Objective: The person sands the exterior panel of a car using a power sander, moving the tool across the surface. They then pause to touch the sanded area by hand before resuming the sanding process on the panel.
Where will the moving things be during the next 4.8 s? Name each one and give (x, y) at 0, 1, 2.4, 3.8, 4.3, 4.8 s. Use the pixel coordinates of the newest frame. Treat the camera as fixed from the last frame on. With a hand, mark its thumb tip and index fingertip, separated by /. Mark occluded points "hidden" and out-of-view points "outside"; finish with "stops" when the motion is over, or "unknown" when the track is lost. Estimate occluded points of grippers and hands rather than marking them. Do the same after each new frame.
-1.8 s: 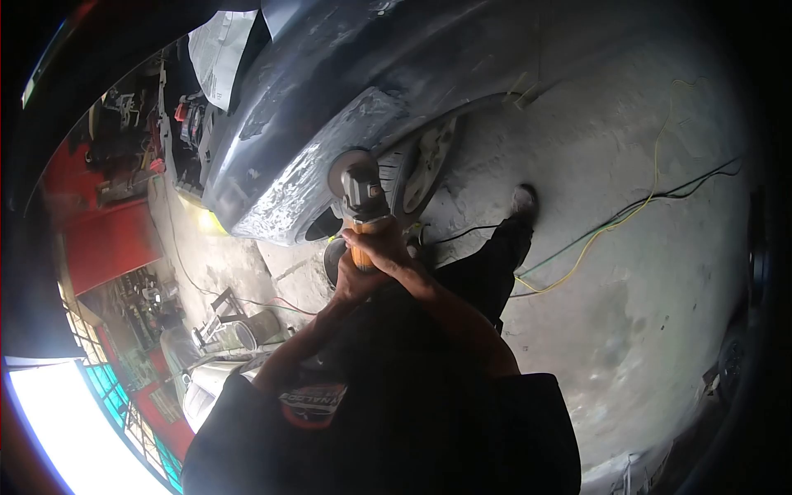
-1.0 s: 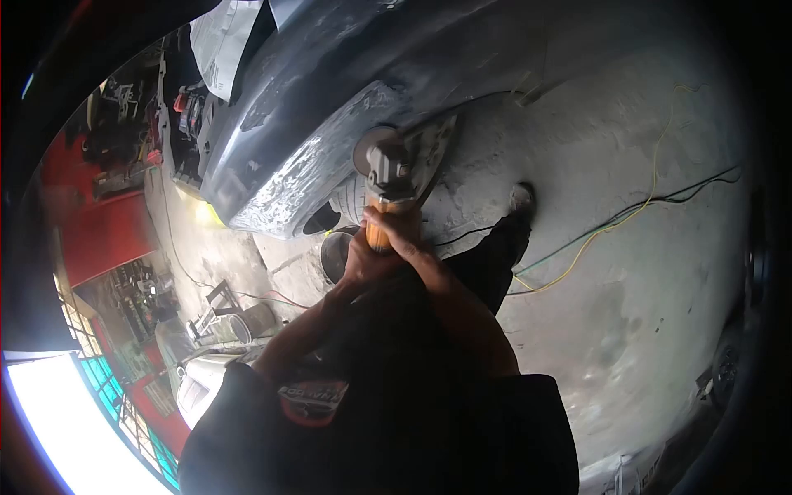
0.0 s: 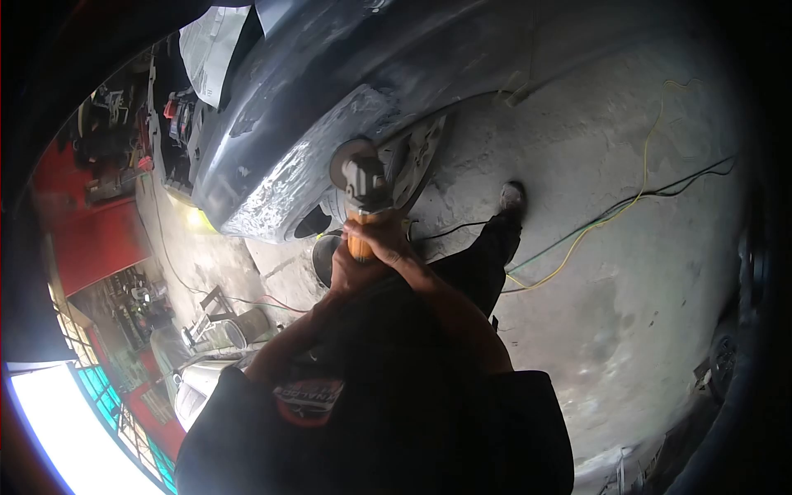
orange and silver power sander: (365, 194) (342, 206) (369, 188) (387, 189) (359, 195) (353, 198)
left hand: (390, 258)/(368, 232) (376, 269)/(361, 243) (393, 261)/(382, 234) (402, 254)/(380, 225) (389, 260)/(374, 234) (388, 267)/(375, 241)
right hand: (346, 224)/(348, 217) (324, 236)/(331, 222) (349, 217)/(353, 210) (363, 216)/(365, 211) (338, 222)/(348, 208) (332, 225)/(345, 207)

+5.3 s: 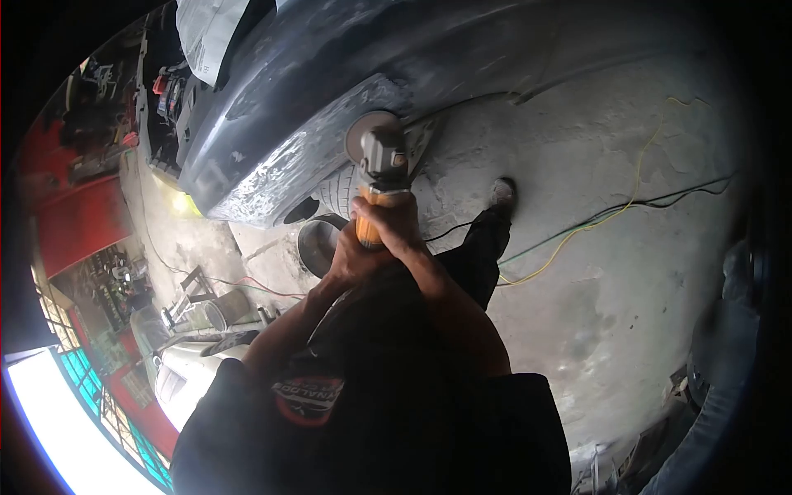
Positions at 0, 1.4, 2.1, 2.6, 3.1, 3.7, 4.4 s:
right hand: (358, 201)/(358, 199) (363, 203)/(366, 193) (358, 201)/(363, 188) (366, 197)/(370, 189) (365, 204)/(367, 196) (361, 194)/(369, 181) (368, 201)/(371, 196)

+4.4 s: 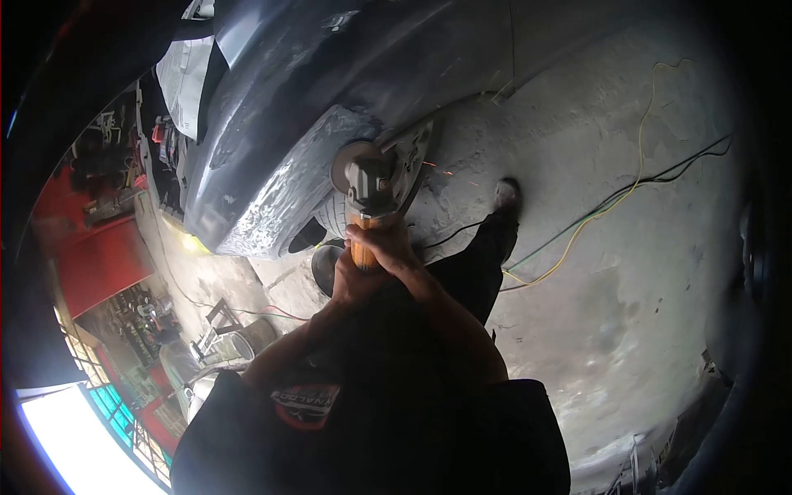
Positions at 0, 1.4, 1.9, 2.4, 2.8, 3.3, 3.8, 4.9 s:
orange and silver power sander: (370, 198) (387, 187) (383, 186) (352, 199) (357, 196) (357, 190) (379, 188) (389, 180)
left hand: (393, 270)/(373, 245) (400, 259)/(375, 235) (386, 257)/(360, 229) (383, 269)/(369, 246) (386, 270)/(370, 244) (381, 267)/(370, 239) (390, 261)/(364, 236) (393, 257)/(369, 232)
right hand: (348, 227)/(352, 220) (367, 215)/(368, 202) (360, 218)/(357, 209) (335, 225)/(340, 216) (335, 225)/(343, 208) (333, 221)/(343, 206) (355, 216)/(357, 207) (366, 211)/(366, 200)

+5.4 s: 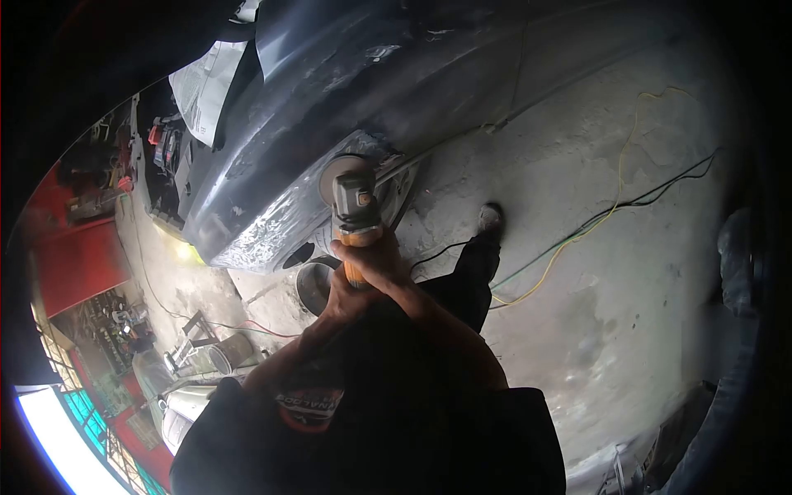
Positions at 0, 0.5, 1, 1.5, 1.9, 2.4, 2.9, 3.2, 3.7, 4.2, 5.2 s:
orange and silver power sander: (355, 214) (373, 199) (364, 201) (326, 230) (349, 217) (350, 220) (358, 223) (403, 199) (399, 197) (407, 192) (481, 176)
left hand: (387, 288)/(375, 263) (398, 288)/(393, 262) (398, 287)/(394, 261) (365, 305)/(362, 277) (379, 294)/(374, 275) (379, 294)/(369, 271) (380, 290)/(364, 263) (434, 268)/(420, 246) (446, 265)/(432, 238) (443, 267)/(427, 240) (528, 242)/(501, 222)
right hand: (333, 243)/(345, 225) (344, 229)/(363, 212) (340, 230)/(355, 217) (308, 261)/(331, 240) (323, 250)/(340, 232) (327, 254)/(342, 236) (338, 258)/(342, 245) (385, 229)/(389, 223) (383, 231)/(392, 211) (386, 225)/(392, 215) (476, 206)/(475, 199)

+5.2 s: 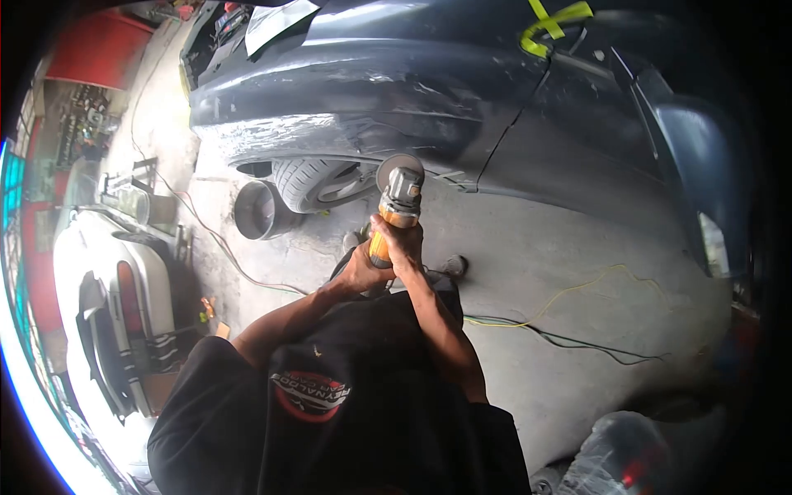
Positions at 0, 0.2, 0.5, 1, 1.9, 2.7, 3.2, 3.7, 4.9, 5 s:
orange and silver power sander: (398, 204) (380, 204) (350, 195) (329, 185) (329, 174) (330, 175) (330, 167) stops
left hand: (398, 273)/(392, 247) (379, 273)/(376, 248) (342, 261)/(345, 239) (324, 251)/(323, 221) (324, 245)/(326, 222) (326, 242)/(327, 220) (327, 243)/(331, 220) (328, 245)/(332, 210) stops
right hand: (373, 218)/(381, 215) (356, 220)/(367, 213) (325, 208)/(344, 198) (311, 200)/(333, 192) (309, 188)/(329, 181) (307, 188)/(331, 181) (303, 182)/(330, 176) (300, 184)/(329, 179) (297, 180)/(327, 176) (295, 178)/(326, 174)

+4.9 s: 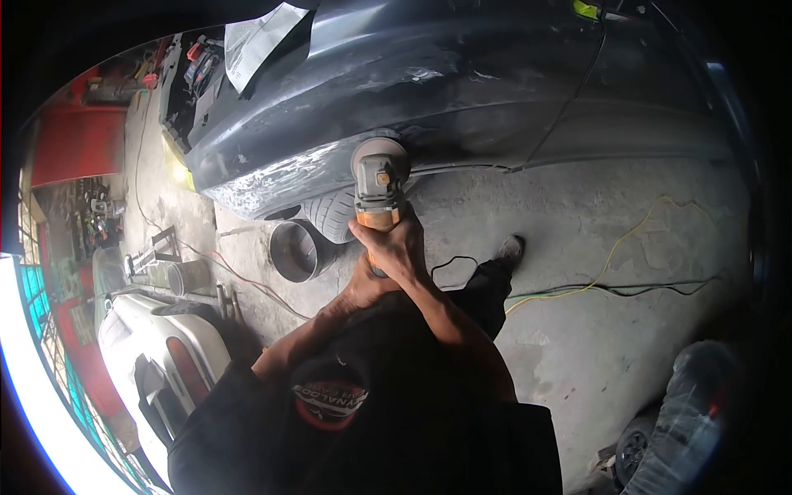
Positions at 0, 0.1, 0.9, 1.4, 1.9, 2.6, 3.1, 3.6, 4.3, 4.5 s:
orange and silver power sander: (379, 197) (378, 194) (378, 201) (388, 212) (390, 209) (392, 210) (397, 205) (400, 199) (397, 199) (394, 195)
right hand: (352, 223)/(383, 206) (351, 222)/(382, 205) (355, 229)/(375, 208) (363, 234)/(384, 209) (368, 236)/(383, 213) (372, 235)/(386, 211) (374, 228)/(390, 206) (374, 224)/(392, 201) (371, 220)/(394, 197) (370, 218)/(391, 197)

